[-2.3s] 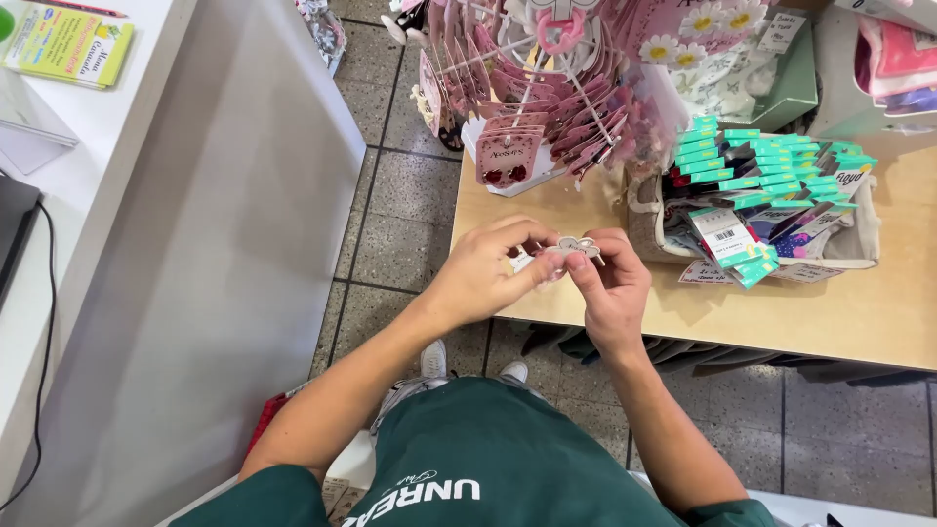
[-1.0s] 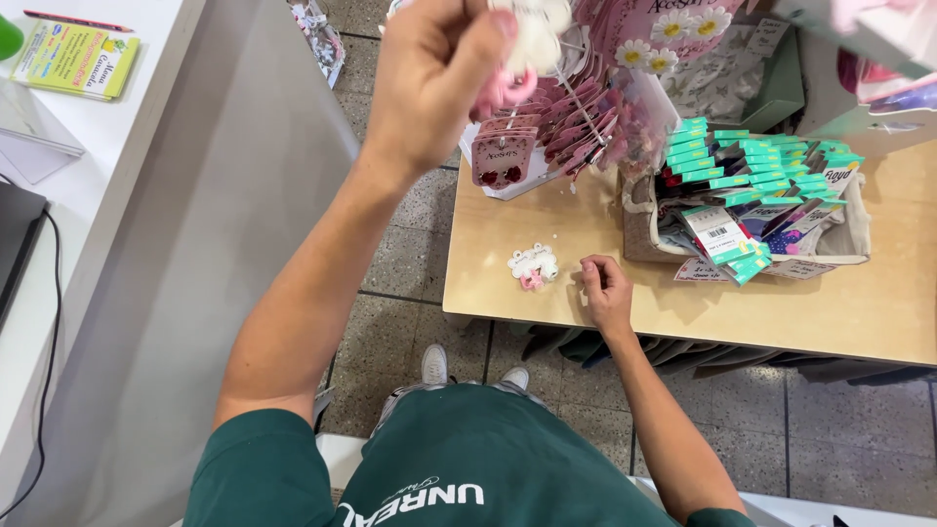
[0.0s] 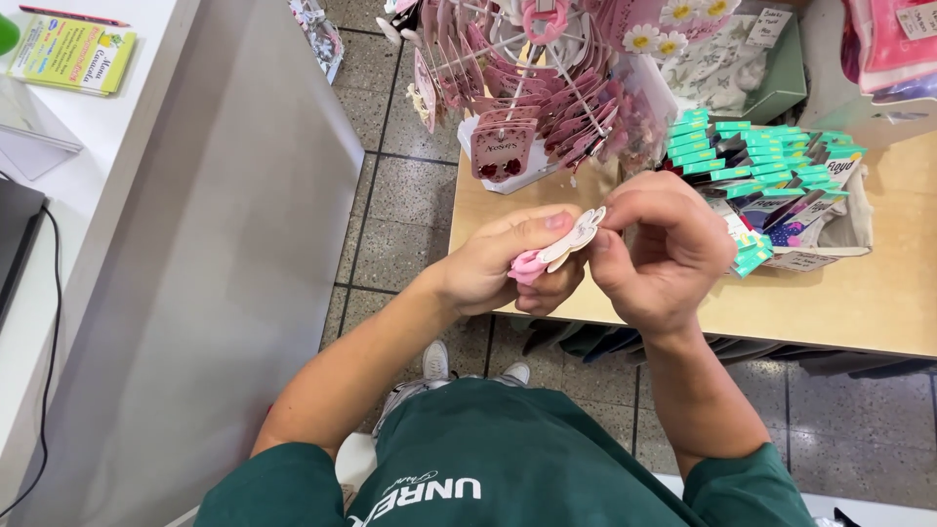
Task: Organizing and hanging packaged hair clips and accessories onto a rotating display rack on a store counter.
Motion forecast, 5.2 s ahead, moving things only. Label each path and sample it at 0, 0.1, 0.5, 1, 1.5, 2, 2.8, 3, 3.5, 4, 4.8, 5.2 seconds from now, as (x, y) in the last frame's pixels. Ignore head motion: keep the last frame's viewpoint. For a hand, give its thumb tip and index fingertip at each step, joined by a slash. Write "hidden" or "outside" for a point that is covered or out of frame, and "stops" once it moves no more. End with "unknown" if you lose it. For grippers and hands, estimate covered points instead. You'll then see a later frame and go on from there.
white flower-shaped card with pink hair ties: (559, 246) (558, 247) (558, 255) (507, 130) (526, 7) (492, 48) (513, 28) (517, 24) (530, 11) (530, 11) hidden hidden
white flower-shaped card with pink star hair ties: (530, 261) (530, 261) (530, 261) (530, 261) (530, 261) (530, 261) (530, 261) (530, 261) (515, 268) (478, 54) outside outside
left hand: (561, 218)/(593, 251) (564, 224)/(600, 253) (552, 226)/(572, 258) (484, 108)/(493, 139) outside/(490, 33) outside/(479, 69) (532, 276)/(512, 242) (526, 282)/(515, 256) (529, 278)/(526, 260) (515, 84)/(514, 37) outside outside
right hand: (587, 226)/(603, 218) (593, 228)/(604, 224) (598, 242)/(602, 241) (598, 227)/(598, 231) (589, 247)/(594, 260) (594, 244)/(597, 240) (589, 250)/(577, 248) (588, 253)/(578, 254) (540, 276)/(554, 261) (544, 275)/(559, 255) (546, 275)/(557, 250) (551, 269)/(561, 254)

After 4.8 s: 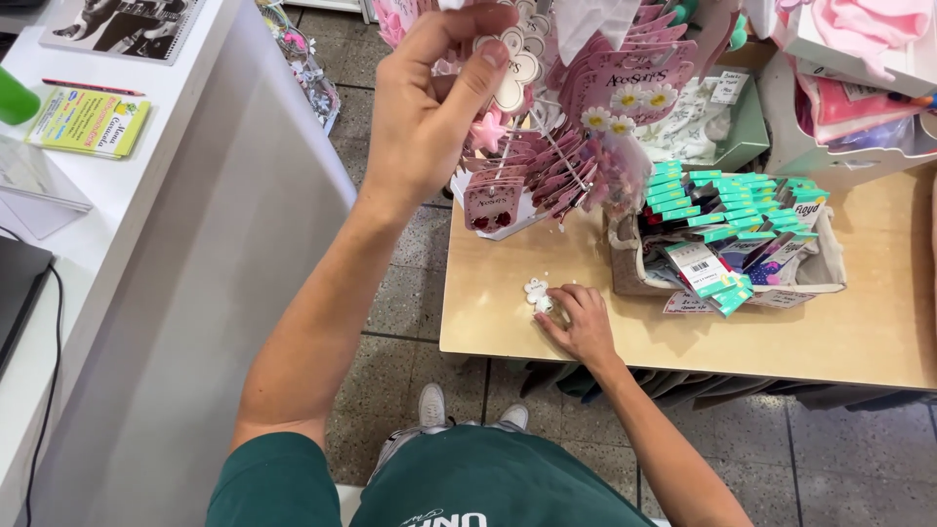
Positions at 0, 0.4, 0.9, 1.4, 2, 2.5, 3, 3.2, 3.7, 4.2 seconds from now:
white flower-shaped card with pink star hair ties: (501, 88) (493, 86) (510, 78) (524, 83) (525, 100) (517, 144) (435, 334) (433, 329) (428, 321) (515, 322)
left hand: (503, 49)/(512, 23) (488, 40)/(506, 26) (523, 19)/(522, 39) (530, 36)/(537, 33) (525, 54)/(540, 41) (513, 76)/(508, 43) (437, 287)/(420, 268) (445, 305)/(439, 297) (431, 329)/(427, 305) (505, 315)/(486, 287)
right hand: (538, 317)/(548, 292) (543, 312)/(551, 296) (545, 309)/(554, 296) (546, 308)/(554, 295) (547, 309)/(556, 296) (548, 308)/(557, 296) (546, 313)/(558, 303) (548, 309)/(558, 300) (544, 310)/(557, 297) (527, 323)/(526, 320)

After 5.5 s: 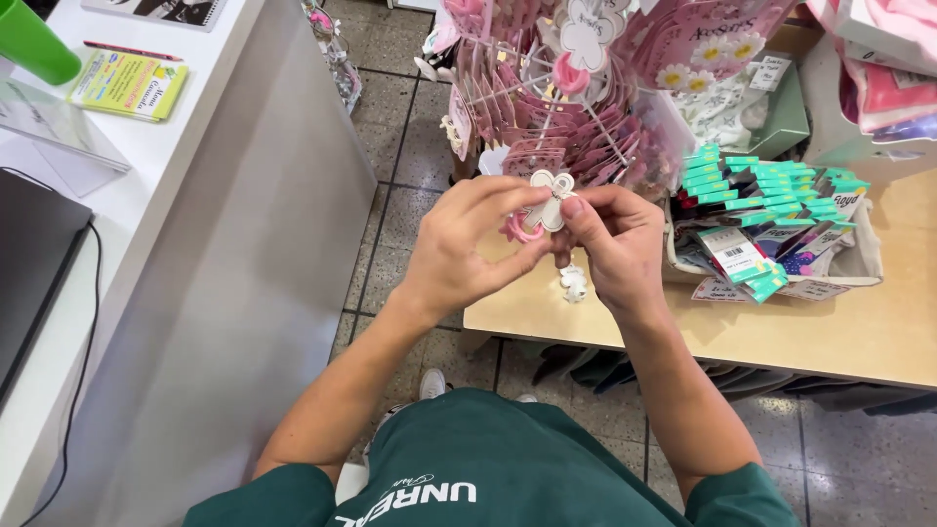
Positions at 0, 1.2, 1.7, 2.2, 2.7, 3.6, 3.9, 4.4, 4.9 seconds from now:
white flower-shaped card with pink star hair ties: (542, 206) (585, 80) (583, 74) (592, 30) stops
white flower-shaped card with white hair ties: (572, 284) (572, 284) (572, 284) (571, 280) (583, 286) (584, 67) (591, 40) (581, 36) (580, 37)
left hand: (551, 237)/(547, 188) (560, 98)/(558, 28) (566, 71)/(582, 32) (581, 78)/(585, 44) (561, 257)/(555, 235) (566, 46)/(584, 3) (570, 22)/outside (563, 3)/outside (565, 0)/outside
right hand: (572, 205)/(563, 205) (613, 71)/(638, 53) (611, 52)/(629, 44) (573, 268)/(587, 252) (570, 287)/(582, 284) (589, 282)/(587, 295) stops

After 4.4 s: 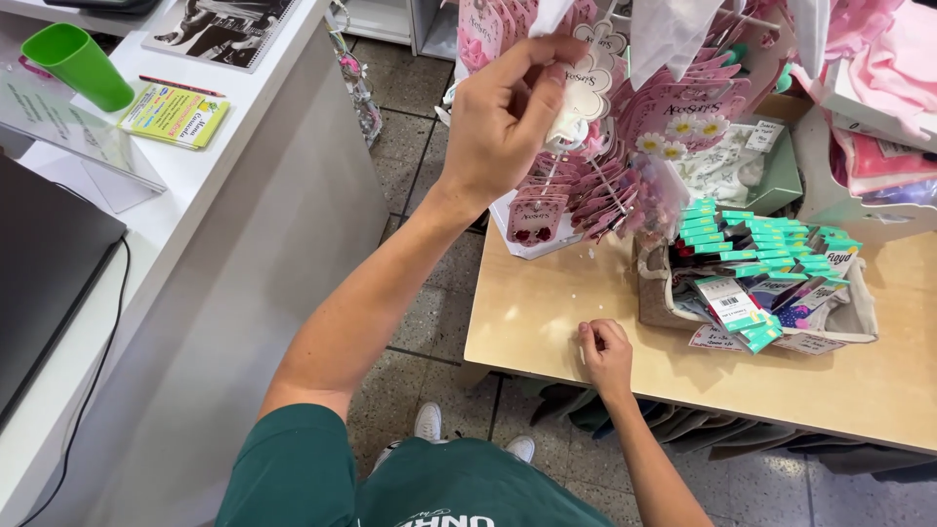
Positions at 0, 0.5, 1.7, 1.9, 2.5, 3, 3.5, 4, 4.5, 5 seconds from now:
white flower-shaped card with white hair ties: (577, 102) (576, 103) (556, 266) (563, 276) (556, 186) (579, 114) (568, 129) stops
left hand: (560, 75)/(583, 58) (561, 74)/(588, 56) (575, 232)/(607, 217) (576, 247)/(605, 235) (545, 150)/(567, 130) (561, 79)/(586, 65) (479, 205)/(484, 202) (516, 284)/(505, 252) (535, 318)/(535, 285) (576, 304)/(573, 270)
right hand: (583, 325)/(583, 339) (583, 325)/(583, 339) (609, 273)/(634, 255) (588, 253)/(606, 253) (631, 279)/(639, 280) (587, 330)/(584, 332) (581, 326)/(605, 303) (558, 284)/(580, 252) (585, 275)/(584, 262) (623, 296)/(612, 281)

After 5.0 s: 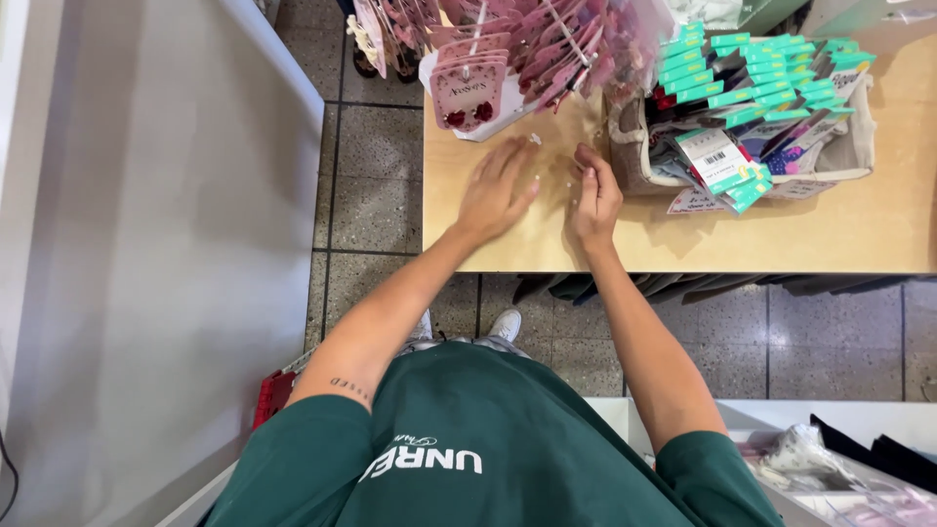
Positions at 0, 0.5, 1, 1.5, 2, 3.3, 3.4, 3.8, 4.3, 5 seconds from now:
left hand: (541, 185)/(534, 143) (556, 138)/(572, 147) (560, 143)/(562, 166) (533, 136)/(537, 170) (592, 174)/(583, 206) (473, 214)/(480, 246) (458, 216)/(462, 243) outside (521, 241)/(520, 227) (532, 250)/(535, 212)
right hand: (593, 168)/(580, 150) (634, 190)/(596, 197) (630, 231)/(602, 255) (631, 217)/(598, 238) (622, 237)/(591, 257) (567, 187)/(554, 207) (569, 184)/(556, 206) (564, 190)/(559, 206) (614, 194)/(648, 162) (568, 232)/(599, 196)

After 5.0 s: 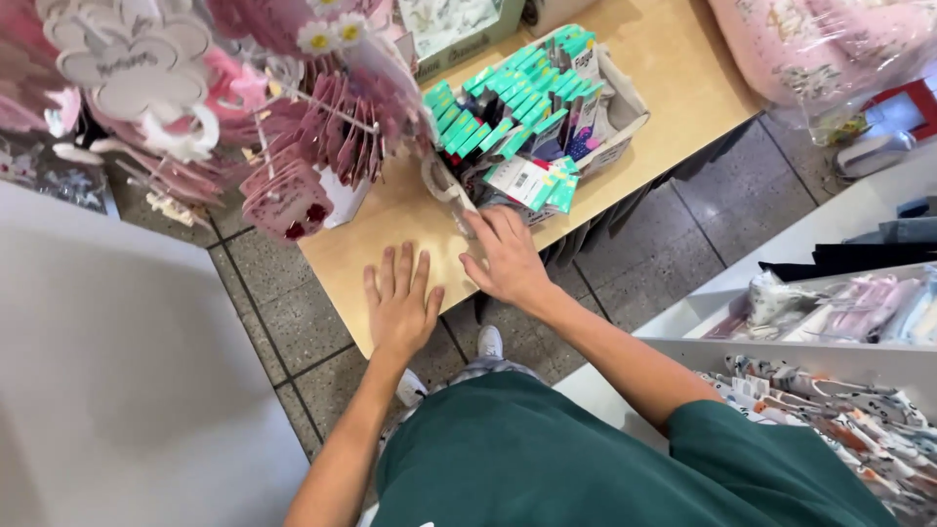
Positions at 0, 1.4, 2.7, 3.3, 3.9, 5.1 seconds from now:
rotating display rack of pink accessory cards: (256, 110) (256, 110) (221, 58) (245, 49) (234, 49) (243, 52)
left hand: (442, 288)/(427, 254) (156, 259)/(193, 246) (133, 170)/(4, 125) (119, 106)/(111, 84) (116, 110)/(123, 102) (118, 132)/(148, 123)
right hand: (461, 256)/(464, 214) (418, 237)/(433, 208) (424, 242)/(429, 230) (425, 244)/(428, 248) stops

